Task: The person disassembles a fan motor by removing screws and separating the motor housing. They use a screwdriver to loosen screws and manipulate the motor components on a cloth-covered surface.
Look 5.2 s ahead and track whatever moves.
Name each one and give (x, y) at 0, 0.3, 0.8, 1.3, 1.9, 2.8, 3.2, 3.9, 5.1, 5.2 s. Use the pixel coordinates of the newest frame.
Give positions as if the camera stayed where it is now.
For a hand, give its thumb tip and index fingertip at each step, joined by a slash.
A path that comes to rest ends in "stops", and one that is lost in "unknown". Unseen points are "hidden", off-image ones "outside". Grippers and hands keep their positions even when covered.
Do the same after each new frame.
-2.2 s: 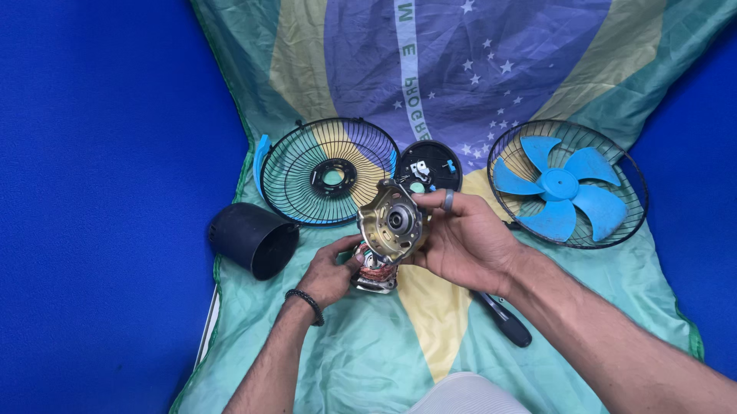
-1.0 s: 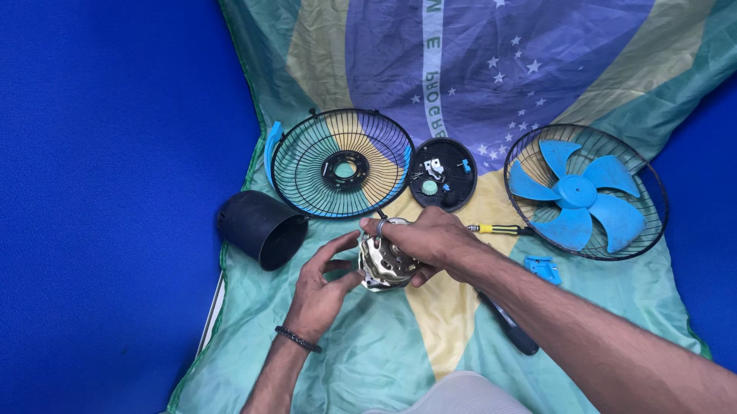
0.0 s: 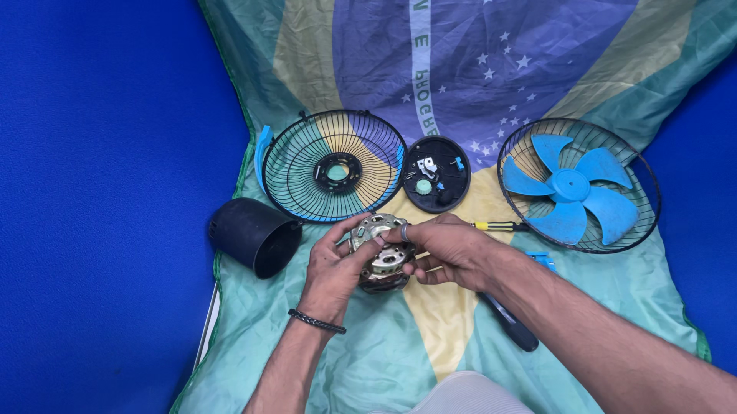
brass motor housing with shaft: (383, 247) (385, 247) (385, 248) (386, 249) (385, 250) (380, 254) (381, 256) (380, 263) (390, 264) (396, 261)
left hand: (381, 242)/(371, 214) (380, 236)/(373, 213) (379, 234)/(375, 214) (379, 236)/(379, 217) (382, 244)/(373, 216) (369, 244)/(359, 230) (372, 252)/(359, 231) (372, 263)/(356, 243) (378, 260)/(372, 242) (384, 257)/(377, 238)
right hand: (388, 236)/(389, 247) (392, 235)/(392, 247) (386, 236)/(395, 254) (388, 240)/(405, 235) (395, 236)/(399, 229) (384, 247)/(397, 229) (384, 250)/(396, 227) (393, 269)/(392, 241) (408, 266)/(403, 249) (419, 265)/(413, 245)

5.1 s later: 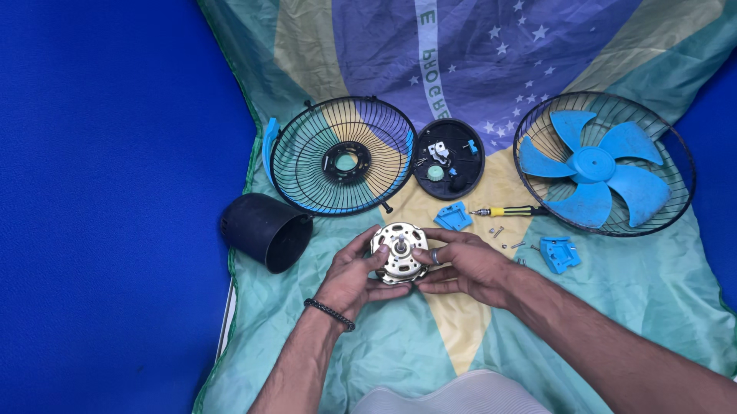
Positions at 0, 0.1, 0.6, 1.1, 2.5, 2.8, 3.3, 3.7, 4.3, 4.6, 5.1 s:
brass motor housing with shaft: (400, 252) (406, 248) (434, 249) (429, 241) (429, 266) (432, 280) (430, 282) (440, 268) (438, 263) (431, 267) (435, 268)
left hand: (386, 248)/(381, 229) (391, 245)/(386, 225) (420, 242)/(418, 228) (428, 227)/(419, 224) (430, 253)/(405, 242) (446, 281)/(415, 246) (437, 279)/(427, 240) (448, 283)/(444, 240) (448, 266)/(437, 232) (446, 265)/(435, 235) (444, 270)/(435, 237)
right hand: (417, 254)/(414, 236) (428, 252)/(424, 231) (450, 250)/(445, 235) (454, 251)/(454, 242) (452, 273)/(449, 269) (461, 285)/(450, 268) (456, 288)/(449, 266) (514, 235)/(501, 221) (506, 239)/(506, 231) (453, 257)/(444, 247) (460, 250)/(450, 246)

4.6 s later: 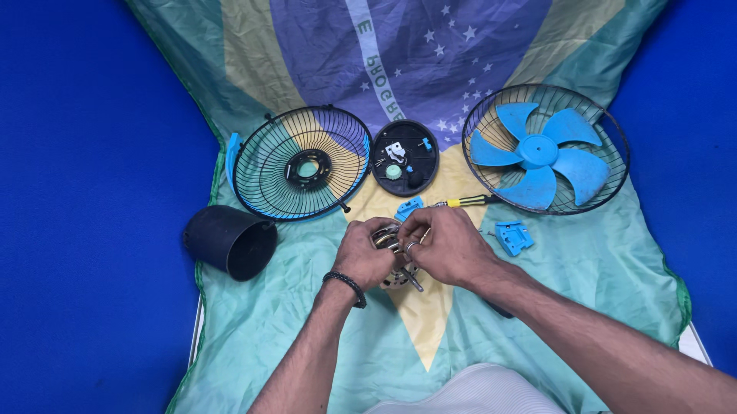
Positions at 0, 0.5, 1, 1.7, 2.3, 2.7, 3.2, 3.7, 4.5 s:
left hand: (410, 258)/(398, 230) (408, 263)/(397, 232) (410, 273)/(400, 231) (401, 267)/(394, 231) (399, 270)/(394, 232) (404, 274)/(394, 233) (403, 278)/(395, 234) (398, 278)/(396, 240) (405, 279)/(389, 241)
right hand: (414, 249)/(405, 240) (420, 242)/(411, 239) (414, 251)/(404, 240) (419, 247)/(406, 238) (413, 254)/(408, 243) (408, 250)/(407, 240) (404, 246)/(399, 230) (403, 246)/(409, 251) (400, 262)/(409, 260)

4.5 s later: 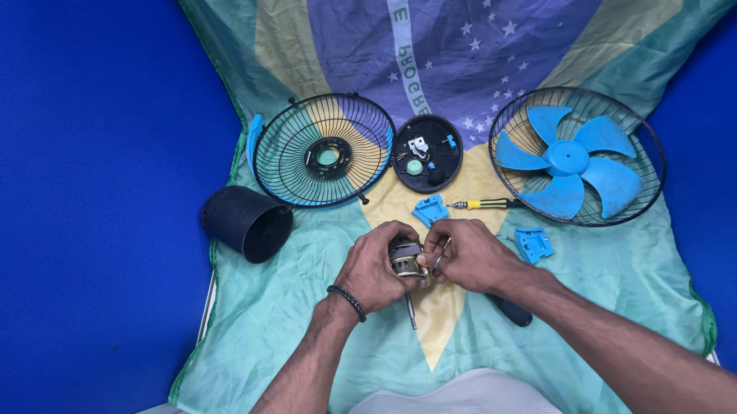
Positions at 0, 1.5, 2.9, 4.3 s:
left hand: (426, 279)/(413, 239) (409, 272)/(405, 252) (410, 277)/(404, 257) (406, 279)/(403, 254)
right hand: (422, 262)/(431, 261) (451, 259)/(446, 255) (473, 249)/(466, 234) (422, 253)/(415, 251)

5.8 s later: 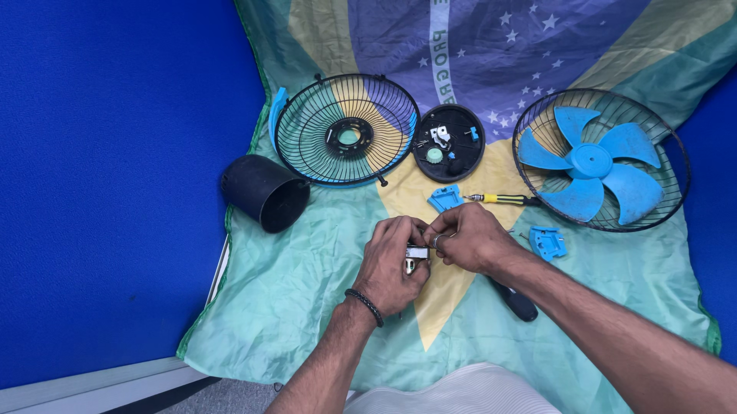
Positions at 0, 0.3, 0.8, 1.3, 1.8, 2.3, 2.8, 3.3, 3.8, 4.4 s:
right hand: (436, 243)/(432, 243) (431, 239)/(439, 225) (428, 238)/(439, 234) (433, 238)/(434, 246) stops

